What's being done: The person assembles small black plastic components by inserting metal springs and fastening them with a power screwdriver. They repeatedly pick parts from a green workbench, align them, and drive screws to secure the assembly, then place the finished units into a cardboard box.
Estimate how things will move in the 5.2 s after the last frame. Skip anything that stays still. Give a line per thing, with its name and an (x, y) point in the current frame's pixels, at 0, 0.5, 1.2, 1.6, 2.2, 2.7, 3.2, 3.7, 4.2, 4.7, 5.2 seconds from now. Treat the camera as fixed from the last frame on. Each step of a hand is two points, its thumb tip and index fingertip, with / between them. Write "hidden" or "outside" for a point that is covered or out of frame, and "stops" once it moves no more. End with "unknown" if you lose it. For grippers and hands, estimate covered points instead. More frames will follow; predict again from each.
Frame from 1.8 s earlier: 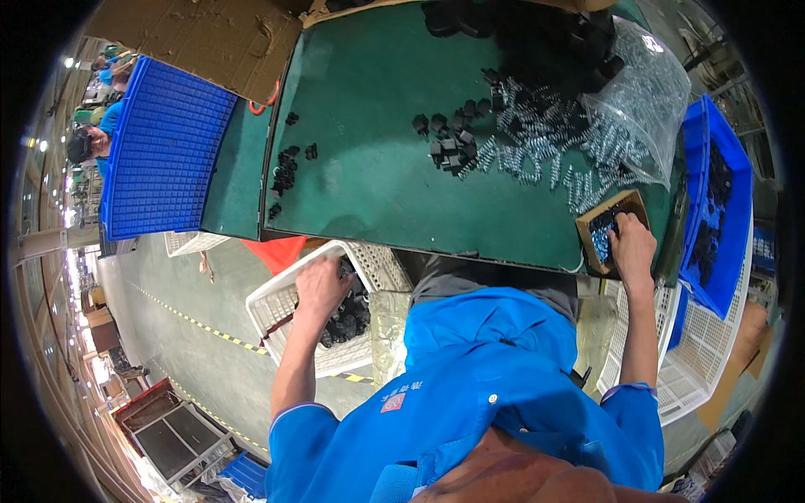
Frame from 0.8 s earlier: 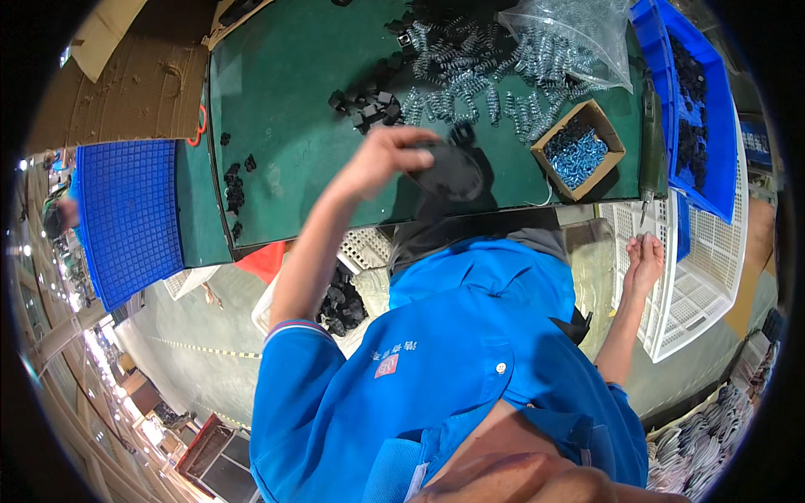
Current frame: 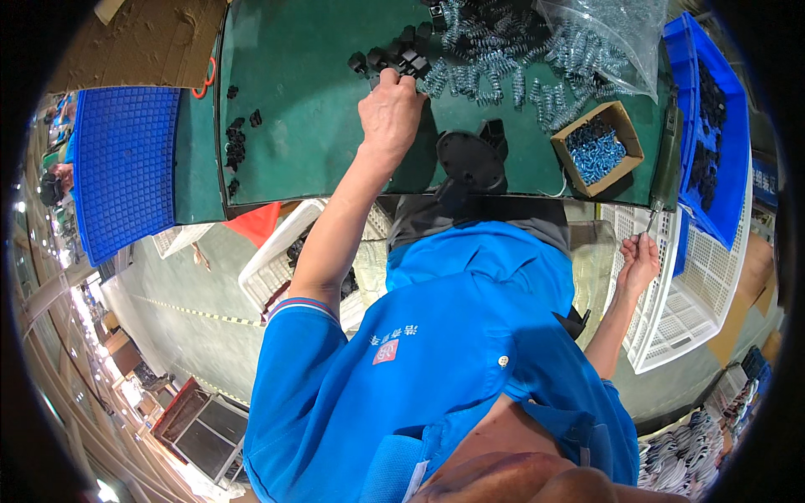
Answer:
dark green power screwdriver: (665, 157) (665, 157) (665, 157) (665, 157) (665, 157) (665, 157) (665, 157) (665, 157) (665, 157) (670, 149) (669, 127)
round black plastic housing: (472, 160) (472, 160) (496, 151) (491, 150) (486, 158) (486, 149) (481, 187) (477, 165) (479, 167) (464, 163) (463, 160)
metal coil spring: hidden (443, 107) (483, 119) (504, 126) (498, 125) hidden hidden hidden hidden hidden hidden
small black plastic button: hidden hidden (462, 47) (445, 61) (528, 116) (500, 119) (496, 148) (493, 148) (493, 148) (496, 150) (502, 148)
left hand: (421, 99)/(408, 93) (455, 112)/(447, 97) (504, 144)/(488, 103) (496, 161)/(473, 128) (495, 160)/(472, 131) (495, 156)/(476, 136) (472, 153)/(491, 140) (491, 159)/(489, 125) (490, 162)/(482, 145) (488, 161)/(487, 137) (492, 162)/(489, 138)
right hand: (646, 236)/(640, 236) (650, 238)/(644, 239) (461, 59)/(476, 54) (435, 72)/(438, 51) (525, 131)/(529, 108) (497, 126)/(502, 110) (493, 163)/(501, 143) (505, 154)/(499, 138) (505, 156)/(496, 138) (651, 150)/(673, 156) (658, 125)/(661, 80)

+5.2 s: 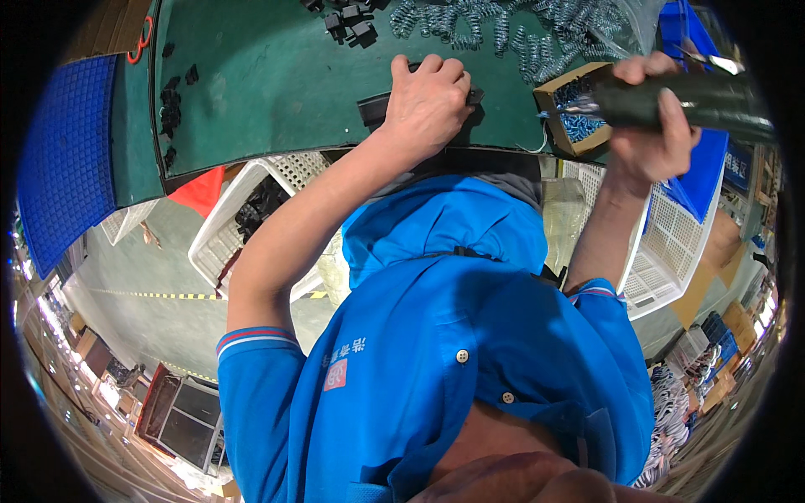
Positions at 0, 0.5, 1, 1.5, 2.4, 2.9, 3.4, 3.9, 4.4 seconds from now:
dark green power screwdriver: (679, 103) (623, 71) (605, 94) (716, 102) (653, 133) stops
round black plastic housing: (430, 108) (426, 107) (428, 105) (415, 97) hidden hidden hidden hidden hidden
round black plastic housing: hidden hidden hidden hidden hidden outside (379, 94) (447, 96) (447, 116)
small black plastic button: (474, 97) (479, 96) (477, 97) (441, 84) hidden hidden hidden hidden hidden
left hand: (462, 111)/(460, 85) (466, 108)/(462, 85) (469, 106)/(461, 90) (437, 101)/(437, 71) outside outside (365, 74)/(379, 43) (446, 57)/(450, 41) outside
right hand: (667, 98)/(673, 55) (576, 63)/(600, 10) (489, 94)/(508, 29) (677, 98)/(679, 84) (573, 101)/(582, 93) (578, 112)/(587, 115) (637, 208)/(640, 204) (611, 204)/(618, 199) (620, 209)/(626, 203)

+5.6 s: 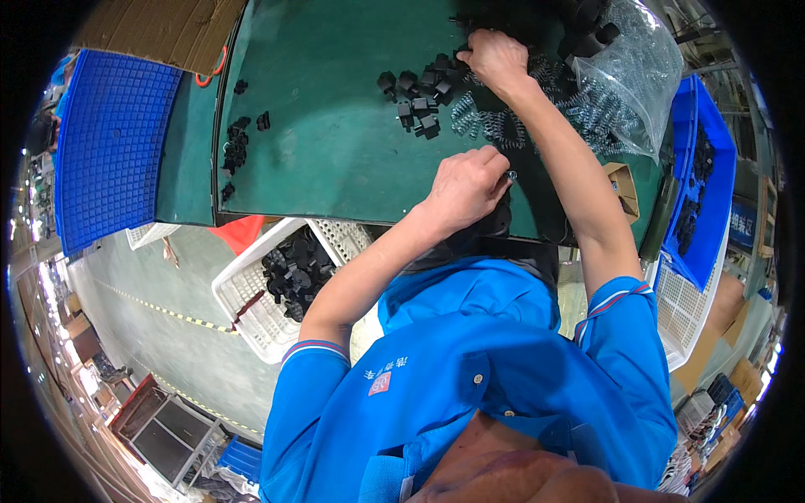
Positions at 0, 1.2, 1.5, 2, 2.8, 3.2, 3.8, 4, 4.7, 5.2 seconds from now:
dark green power screwdriver: (658, 220) (658, 220) (658, 220) (658, 220) (658, 220) (658, 220) (658, 220) (658, 220) (658, 211) (683, 218)
round black plastic housing: (491, 214) (491, 214) (491, 214) (496, 205) (508, 230) (500, 250) (502, 209) (500, 212) (483, 207) (483, 205)
small black plastic button: hidden (505, 184) (518, 211) (534, 174) (507, 186) (512, 207) (503, 187) (503, 190) (511, 191) (516, 192)
left hand: (504, 183)/(498, 172) (495, 191)/(506, 173) (510, 226)/(511, 191) (496, 192)/(486, 166) (486, 196)/(502, 189) (481, 205)/(500, 205) (503, 201)/(506, 173) (501, 207)/(502, 180) stops
right hand: (456, 56)/(474, 48) (534, 191)/(527, 177) (530, 205)/(524, 193) (534, 177)/(539, 163) (509, 196)/(516, 180) (512, 216)/(519, 201) (514, 198)/(513, 187) (517, 199)/(514, 189) (640, 203)/(663, 209) (679, 208)/(687, 171)

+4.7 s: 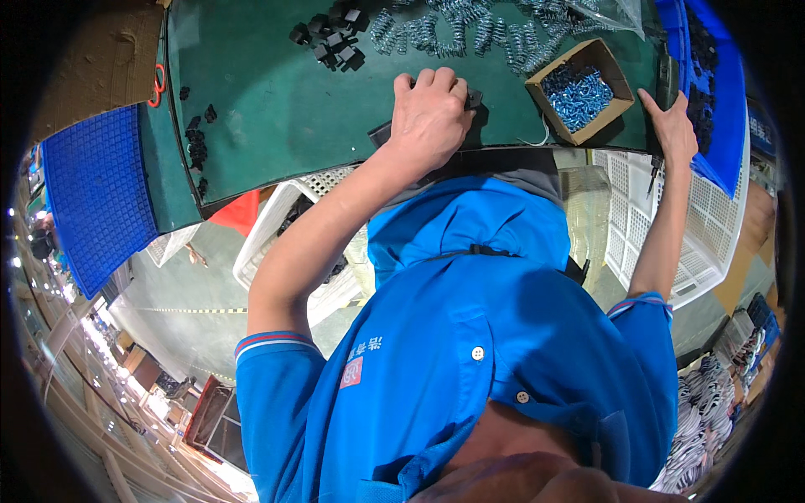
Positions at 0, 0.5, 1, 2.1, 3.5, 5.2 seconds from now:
dark green power screwdriver: (664, 101) (684, 90) (574, 40) (710, 86) hidden hidden
large cardboard box: (103, 63) (103, 63) (103, 63) (103, 63) hidden outside
right hand: (641, 92)/(671, 100) (675, 77)/(675, 34) (535, 45)/outside (662, 72)/outside unknown

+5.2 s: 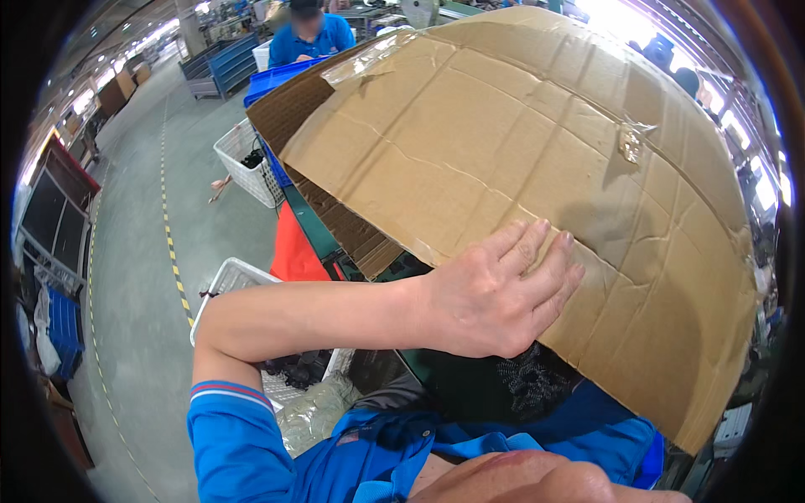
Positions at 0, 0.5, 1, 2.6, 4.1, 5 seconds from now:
large cardboard box: (541, 189) (615, 156) (663, 185) hidden hidden outside
left hand: (544, 295)/(571, 260) (581, 247)/(609, 218) (637, 198)/(660, 162) unknown
right hand: (550, 167)/(548, 156) (549, 172)/(548, 160) (630, 222)/(626, 207) unknown

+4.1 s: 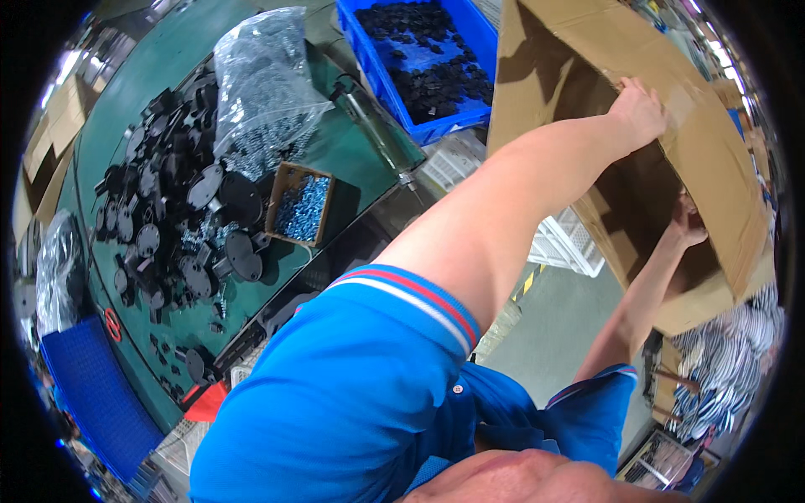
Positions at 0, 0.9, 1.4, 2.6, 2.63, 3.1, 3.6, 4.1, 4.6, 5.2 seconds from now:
large cardboard box: (635, 157) (604, 120) stops
round black plastic housing: (243, 255) (243, 255) (243, 255) (243, 255) (243, 255) (243, 255) (243, 255) (243, 255) (249, 227) (197, 303)
round black plastic housing: (197, 365) (197, 365) (174, 310) (159, 306) (157, 301) (155, 307) stops
round black plastic housing: (196, 277) (196, 277) (196, 277) (196, 277) (196, 277) (196, 277) (166, 262) (163, 269) stops
handful of small black plastic pieces: hidden hidden hidden hidden hidden hidden (459, 73) (175, 241) hidden hidden
left hand: (646, 124)/(661, 114) (225, 364)/(186, 375) (195, 302)/(170, 313) (194, 289)/(165, 266) (196, 288)/(164, 266) (242, 313)/(198, 310) (202, 275)/(178, 284) (200, 303)/(185, 298) (256, 256)/(238, 223) (170, 300)/(178, 276)
right hand: (708, 216)/(703, 189) (439, 77)/(445, 54) (278, 232)/(250, 219) (387, 58)/(405, 26) (400, 61)/(418, 36) (444, 87)/(452, 68) (440, 57)/(442, 58) (170, 236)/(152, 235) (210, 177)/(201, 168) (254, 268)/(246, 253)

